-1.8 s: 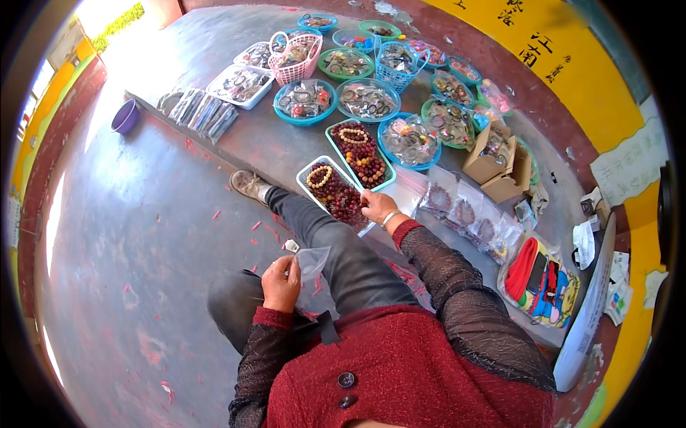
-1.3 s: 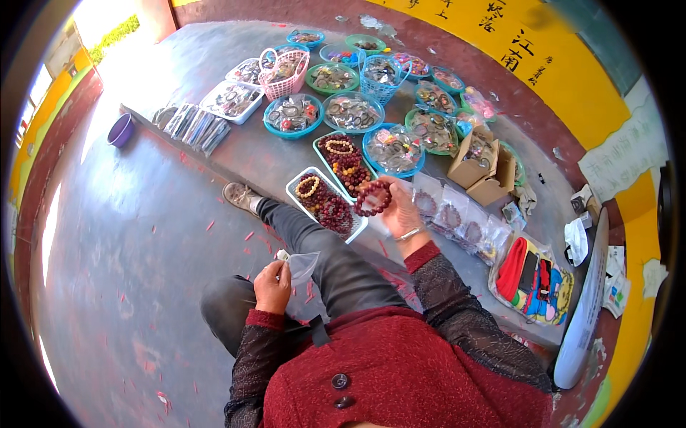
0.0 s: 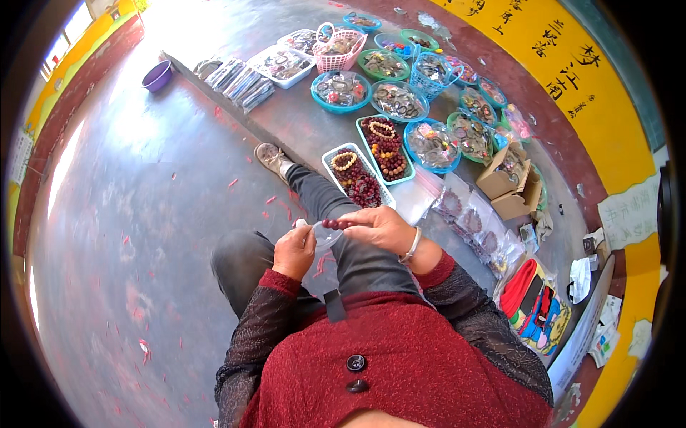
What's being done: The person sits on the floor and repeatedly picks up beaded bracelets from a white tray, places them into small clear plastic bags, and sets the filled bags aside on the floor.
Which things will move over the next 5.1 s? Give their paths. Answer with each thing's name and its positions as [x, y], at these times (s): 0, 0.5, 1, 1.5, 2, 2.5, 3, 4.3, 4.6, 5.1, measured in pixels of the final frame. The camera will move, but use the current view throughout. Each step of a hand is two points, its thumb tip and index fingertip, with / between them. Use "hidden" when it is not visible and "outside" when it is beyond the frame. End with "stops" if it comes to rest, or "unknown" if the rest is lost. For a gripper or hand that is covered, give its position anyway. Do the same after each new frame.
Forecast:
dark red beaded bracelet: [338, 225] [321, 234] [318, 230] [325, 235] [323, 234] [324, 235] [317, 238] [335, 238] [341, 255] [336, 245]
small clear zip bag: [323, 239] [317, 250] [315, 250] [320, 249] [319, 250] [318, 252] [310, 255] [313, 208] [322, 228] [327, 216]
left hand: [312, 232]/[311, 229] [315, 233]/[315, 230] [311, 229]/[315, 232] [309, 229]/[316, 232] [309, 227]/[316, 231] [307, 228]/[310, 230] [281, 217]/[296, 215] [315, 233]/[324, 227] [285, 216]/[304, 209] [309, 227]/[321, 229]
right hand: [347, 228]/[338, 223] [325, 238]/[328, 233] [326, 232]/[325, 224] [342, 229]/[342, 226] [340, 227]/[347, 224] [345, 228]/[350, 231] [338, 223]/[341, 228] [343, 223]/[336, 219] [348, 241]/[340, 239] [350, 228]/[340, 224]

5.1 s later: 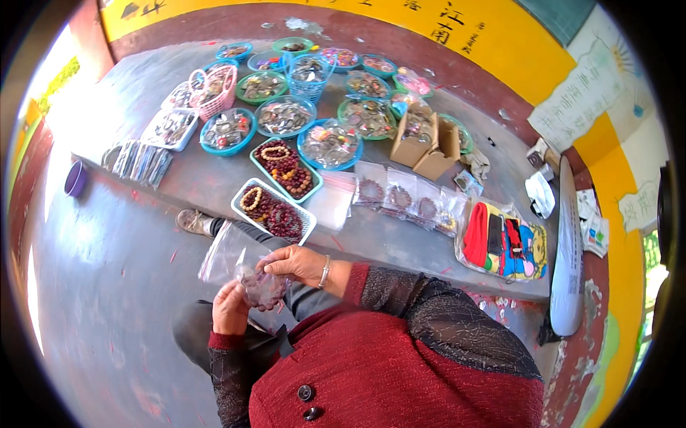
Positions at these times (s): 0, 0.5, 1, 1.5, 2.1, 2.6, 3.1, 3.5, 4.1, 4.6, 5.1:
dark red beaded bracelet: [264, 289] [354, 227] [456, 212] [443, 224] [443, 225] [446, 219] stops
small clear zip bag: [242, 267] [350, 215] [457, 206] [449, 213] stops
small clear zip bag: hidden hidden hidden hidden hidden hidden hidden [333, 203] [335, 204] [332, 204] [370, 234]
left hand: [234, 282]/[246, 279] [233, 280]/[242, 282] [238, 283]/[246, 286] [235, 284]/[242, 287] [243, 284]/[251, 287] [235, 281]/[242, 286] [206, 264]/[206, 257] [217, 257]/[222, 253] [223, 257]/[227, 255] [224, 257]/[229, 255] [227, 263]/[231, 262]
right hand: [268, 268]/[259, 267] [364, 214]/[358, 213] [464, 204]/[463, 202] [452, 217]/[451, 217] [455, 224]/[457, 224] [407, 192]/[406, 201] [337, 230]/[340, 236] [338, 226]/[339, 229] [348, 221]/[346, 227] [346, 207]/[347, 210] [370, 212]/[373, 215]

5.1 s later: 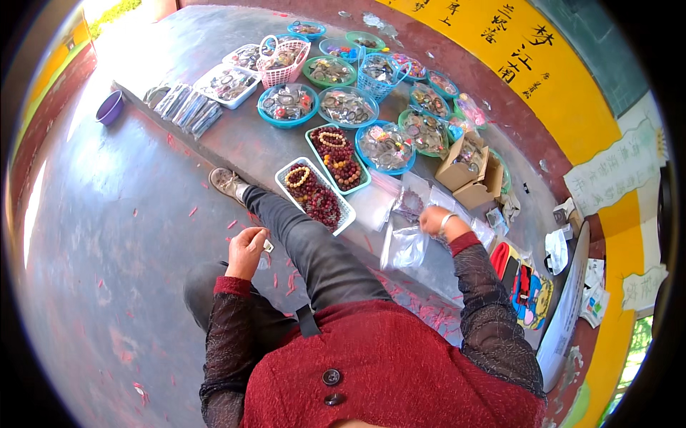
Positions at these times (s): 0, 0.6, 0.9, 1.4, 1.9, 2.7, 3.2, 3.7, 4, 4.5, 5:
small clear zip bag: [405, 242] [377, 214] [339, 233] [291, 227] [283, 248] [285, 262] stops
left hand: [261, 232]/[263, 233] [264, 238]/[266, 238] [274, 241]/[279, 245] [251, 229]/[268, 219] [258, 239]/[246, 210] [272, 249]/[267, 220] [280, 253]/[280, 243] [283, 257]/[284, 252] [287, 258]/[287, 250] [283, 261]/[286, 254] [276, 252]/[282, 251]
right hand: [412, 221]/[414, 224] [396, 206]/[395, 208] [361, 206]/[359, 211] [329, 228]/[323, 230] [314, 266]/[308, 266] [302, 244]/[302, 243] [297, 251]/[301, 252] [300, 250]/[300, 249] [298, 253]/[304, 251] [296, 259]/[306, 257] [298, 251]/[294, 243]

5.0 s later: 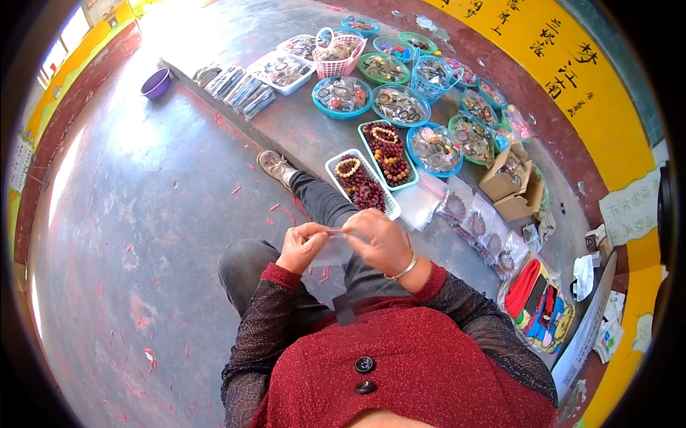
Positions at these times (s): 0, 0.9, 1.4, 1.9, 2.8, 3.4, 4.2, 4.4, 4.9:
small clear zip bag: [333, 246] [334, 236] [334, 240] [337, 248] [353, 234] [350, 233] [315, 229] [315, 220] [322, 236]
left hand: [324, 236]/[330, 236] [323, 230]/[327, 220] [324, 230]/[326, 217] [332, 238]/[332, 228] [317, 225]/[320, 225] [307, 218]/[313, 220] [324, 235]/[314, 211] [330, 239]/[318, 222] [318, 228]/[314, 228]
right hand: [349, 237]/[347, 228] [331, 252]/[329, 243] [325, 252]/[323, 249] [329, 265]/[331, 265] [375, 230]/[350, 227] [381, 221]/[358, 213] [331, 250]/[319, 216] [331, 246]/[323, 211] [325, 251]/[318, 214]

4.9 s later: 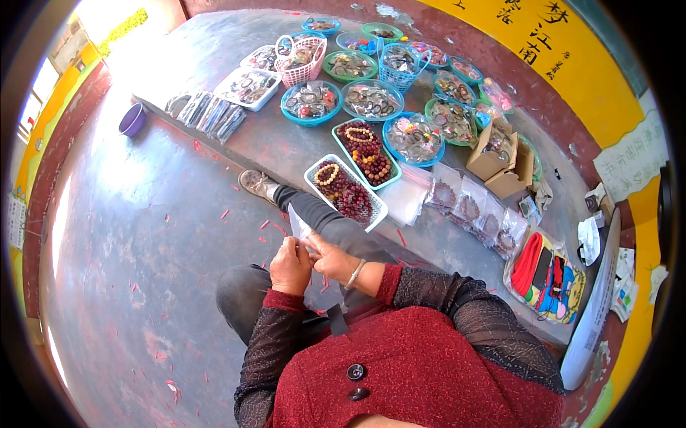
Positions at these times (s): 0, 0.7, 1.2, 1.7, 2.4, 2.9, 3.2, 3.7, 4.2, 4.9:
small clear zip bag: [308, 251] [311, 253] [311, 254] [312, 261] [312, 262] [313, 262] [314, 267] [315, 269] [315, 257] [318, 251]
dark red beaded bracelet: hidden [349, 199] [355, 202] [376, 251] [371, 252] [371, 251] [370, 260] [366, 260] [364, 256] [335, 248]
left hand: [302, 245]/[298, 246] [294, 240]/[292, 240] [296, 241]/[293, 241] [295, 242]/[293, 243] [297, 243]/[296, 244] [301, 244]/[298, 243] [304, 246]/[300, 243] [308, 249]/[300, 241] [312, 252]/[308, 243] [318, 251]/[312, 243]
right hand: [313, 266]/[300, 230] [356, 193]/[352, 190] [365, 197]/[365, 192] [376, 235]/[368, 232] [370, 269]/[373, 236] [377, 261]/[377, 248] [377, 257]/[377, 244] [375, 273]/[378, 246] [374, 262]/[370, 247] [350, 256]/[343, 236]

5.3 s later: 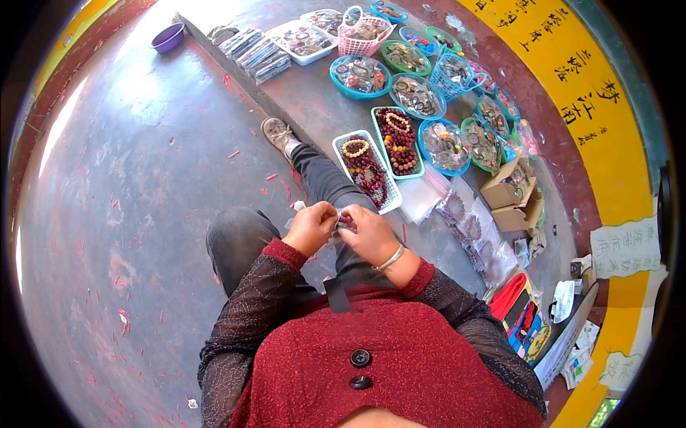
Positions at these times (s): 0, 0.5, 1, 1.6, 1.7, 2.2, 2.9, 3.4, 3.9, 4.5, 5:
small clear zip bag: [337, 227] [328, 224] [319, 239] [340, 191] [338, 193] [338, 195] [347, 206] [350, 212] [360, 221] [357, 225] [353, 210]
dark red beaded bracelet: [345, 225] [328, 238] [309, 252] [345, 220] [343, 219] [345, 222] [347, 230] [346, 234] [344, 240] [346, 245] [346, 238]
left hand: [335, 218]/[333, 216] [327, 213]/[327, 213] [319, 222]/[319, 222] [325, 197]/[338, 201] [329, 206]/[337, 203] [329, 210]/[336, 206] [340, 226]/[350, 220] [343, 229]/[351, 222] [340, 233]/[353, 225] [341, 239]/[354, 231] [334, 228]/[346, 222]
right hand: [344, 228]/[346, 216] [357, 215]/[350, 210] [339, 247]/[326, 222] [357, 206]/[350, 203] [358, 207]/[351, 203] [365, 198]/[355, 200] [384, 186]/[383, 180] [393, 203]/[388, 188] [400, 231]/[394, 225] [396, 239]/[393, 231] [401, 172]/[397, 168]

